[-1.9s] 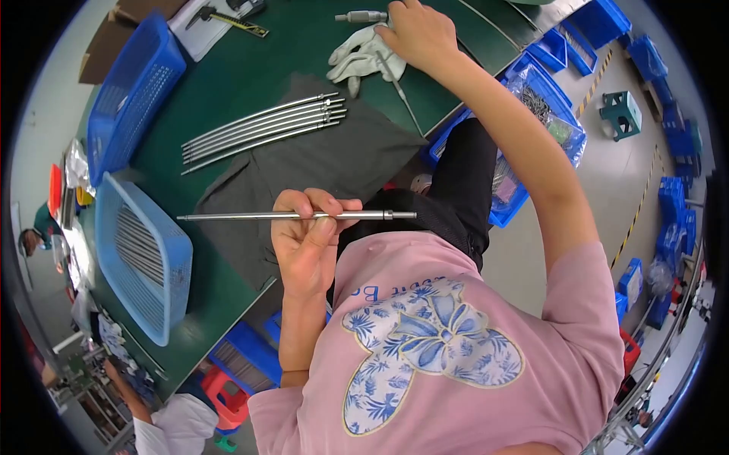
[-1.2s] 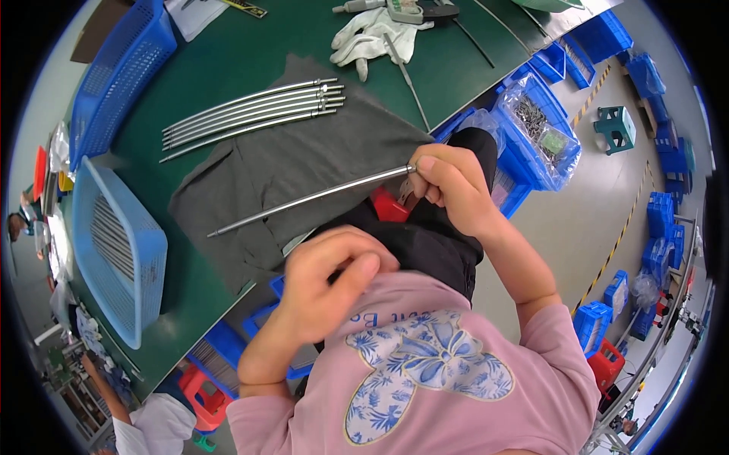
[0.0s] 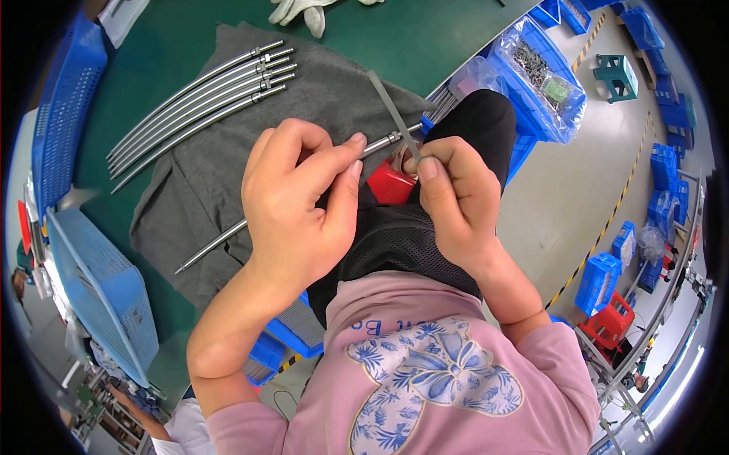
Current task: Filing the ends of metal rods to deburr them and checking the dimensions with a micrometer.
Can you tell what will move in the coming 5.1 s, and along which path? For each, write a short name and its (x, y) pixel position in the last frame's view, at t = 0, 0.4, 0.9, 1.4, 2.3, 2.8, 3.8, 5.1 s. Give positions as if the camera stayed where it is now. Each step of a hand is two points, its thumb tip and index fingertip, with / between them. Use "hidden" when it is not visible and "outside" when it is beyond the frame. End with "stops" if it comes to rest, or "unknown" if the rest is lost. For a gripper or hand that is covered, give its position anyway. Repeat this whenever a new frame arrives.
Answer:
thin flat metal file: (396, 118) (391, 120) (392, 116) (396, 116) (387, 111) (389, 117) (466, 76) (438, 93)
left hand: (349, 166)/(357, 149) (352, 163)/(357, 143) (355, 163)/(358, 155) (358, 163)/(355, 161) (358, 164)/(352, 162) (359, 165)/(352, 163) (351, 163)/(356, 149) (358, 160)/(357, 149)
right hand: (417, 169)/(414, 171) (414, 167)/(409, 172) (413, 169)/(411, 174) (410, 171)/(411, 179) (403, 168)/(412, 177) (402, 166)/(410, 175) (416, 128)/(420, 105) (440, 144)/(438, 133)

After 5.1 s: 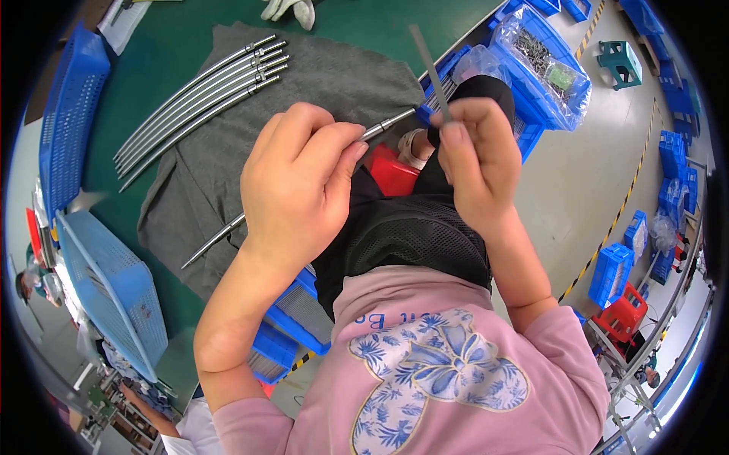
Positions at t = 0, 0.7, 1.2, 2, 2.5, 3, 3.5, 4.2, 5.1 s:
thin flat metal file: (433, 77) (397, 128) (396, 132) (382, 107) (373, 100) (374, 104) (423, 163) (395, 136) (392, 129)
left hand: (357, 148)/(355, 136) (353, 153)/(362, 132) (353, 159)/(362, 141) (355, 146)/(356, 140) (352, 145)/(353, 142) (354, 149)/(352, 146) (350, 154)/(353, 142) (358, 152)/(357, 149) (354, 155)/(356, 155)
right hand: (438, 128)/(436, 117) (416, 161)/(413, 159) (409, 163)/(418, 173) (403, 153)/(412, 161) (398, 147)/(408, 155) (398, 152)/(408, 160) (437, 199)/(435, 200) (418, 171)/(423, 177) (408, 159)/(415, 162)

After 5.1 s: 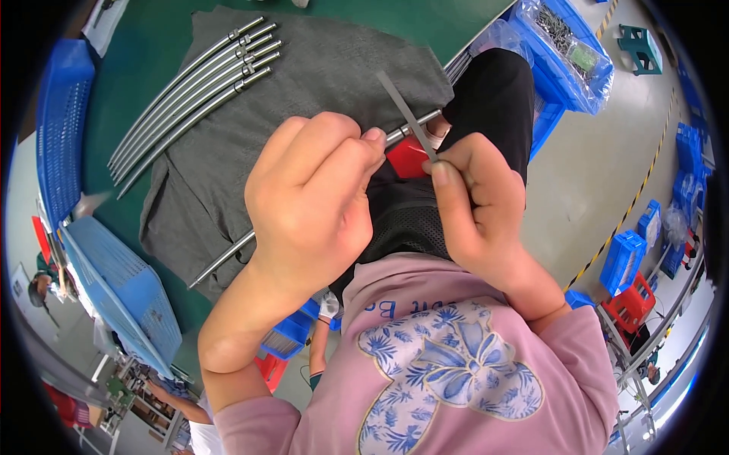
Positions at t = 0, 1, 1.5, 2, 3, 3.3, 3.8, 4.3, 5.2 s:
steel rod with collar: (312, 188) (312, 182) (305, 184) (231, 263) (237, 268) (236, 273) (224, 269) (272, 252) (88, 66)
thin flat metal file: (410, 119) (478, 44) outside outside stops
left hand: (366, 148)/(368, 152) (366, 154)/(363, 148) (367, 144)/(374, 137) (351, 200)/(349, 187) (394, 206)/(519, 209) (390, 229)/(477, 222) (380, 239)/(464, 223) (391, 236)/(441, 196) unknown
right hand: (428, 152)/(436, 156) (437, 93)/(447, 91) (458, 0)/(476, 17) (575, 124)/(510, 151) (657, 174)/(595, 213) (666, 201)/(597, 220) (662, 191)/(601, 208) (599, 199)/(556, 230) (548, 265)/(450, 290)

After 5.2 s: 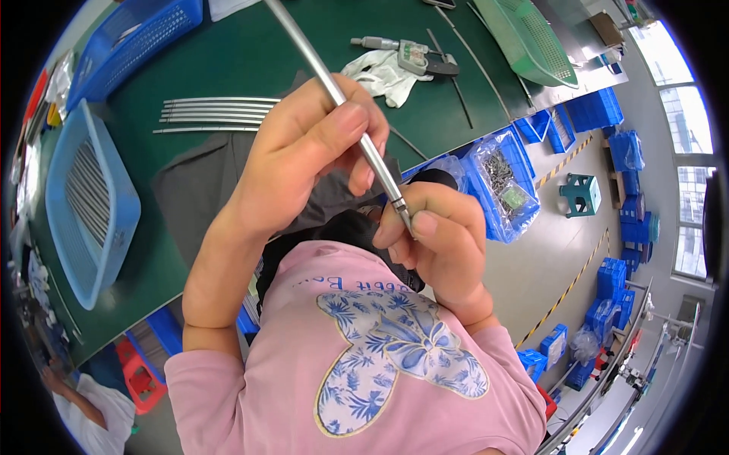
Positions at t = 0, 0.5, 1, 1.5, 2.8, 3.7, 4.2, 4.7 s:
steel rod with collar: (338, 98) (354, 112) (353, 114) (352, 116) (178, 136) (287, 130) stops
digital micrometer: (411, 56) (411, 56) (411, 56) (411, 56) (479, 33) (474, 142) (462, 142) (463, 144)
left hand: (352, 99)/(364, 120) (374, 115)/(378, 138) (372, 114)/(378, 141) (369, 115)/(380, 141) (204, 130)/(228, 120) (311, 131)/(327, 143) (325, 135)/(332, 146) unknown
right hand: (421, 217)/(385, 237) (421, 236)/(393, 253) (416, 241)/(394, 257) (413, 240)/(398, 259) (483, 26)/(465, 20) (538, 94)/(442, 120) (517, 91)/(426, 119) (529, 91)/(426, 120)

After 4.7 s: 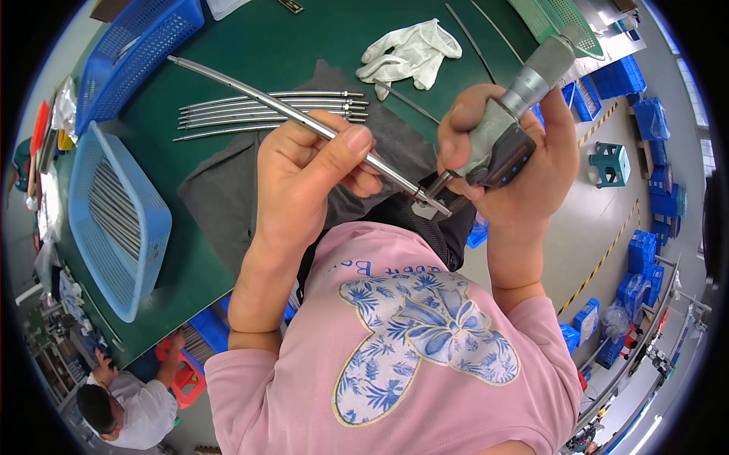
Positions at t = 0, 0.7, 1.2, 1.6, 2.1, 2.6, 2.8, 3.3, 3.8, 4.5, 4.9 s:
steel rod with collar: (316, 130) (315, 130) (313, 137) (309, 138) (307, 140) (312, 140) (305, 141) (312, 142) (306, 146) (311, 144) (307, 149)
digital micrometer: (499, 134) (495, 138) (493, 140) (486, 142) (479, 141) (484, 143) (477, 142) (481, 148) (481, 149) (473, 148) (467, 149)
right hand: (562, 73)/(459, 110) (572, 83)/(452, 106) (547, 74)/(417, 111) (538, 75)/(419, 110) (532, 75)/(409, 108) (541, 75)/(414, 110) (527, 73)/(412, 111) (532, 76)/(414, 109) (527, 79)/(412, 120) (534, 79)/(409, 115) (516, 77)/(411, 125)

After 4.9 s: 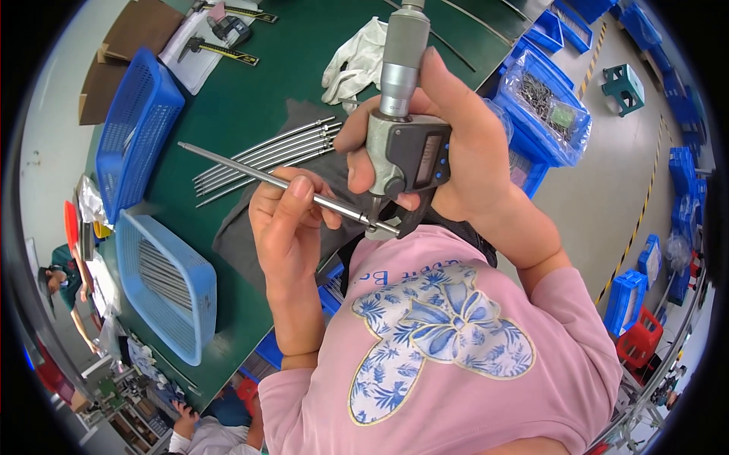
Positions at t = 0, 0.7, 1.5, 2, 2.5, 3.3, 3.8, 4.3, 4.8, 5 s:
steel rod with collar: (289, 187) (242, 178) (234, 194) (303, 180) (306, 180) (306, 182) (324, 156) (338, 143) (315, 142) (313, 147)
digital micrometer: (403, 141) (408, 86) (365, 45) stops
left hand: (293, 181)/(313, 186) (267, 169)/(287, 164) (240, 195)/(246, 165) (199, 233)/(209, 211) (202, 227)/(212, 212) (202, 222)/(215, 209) (260, 203)/(273, 178) (272, 197)/(287, 175) (236, 196)/(258, 164) (235, 198)/(259, 173)
right hand: (427, 45)/(348, 139) (402, 16)/(361, 81) (356, 140)/(362, 158) (431, 123)/(435, 145) (444, 133)/(440, 147) (445, 144)/(445, 158) (496, 36)/(501, 70) (505, 32)/(514, 69) (507, 35)/(524, 82) (503, 40)/(523, 92)

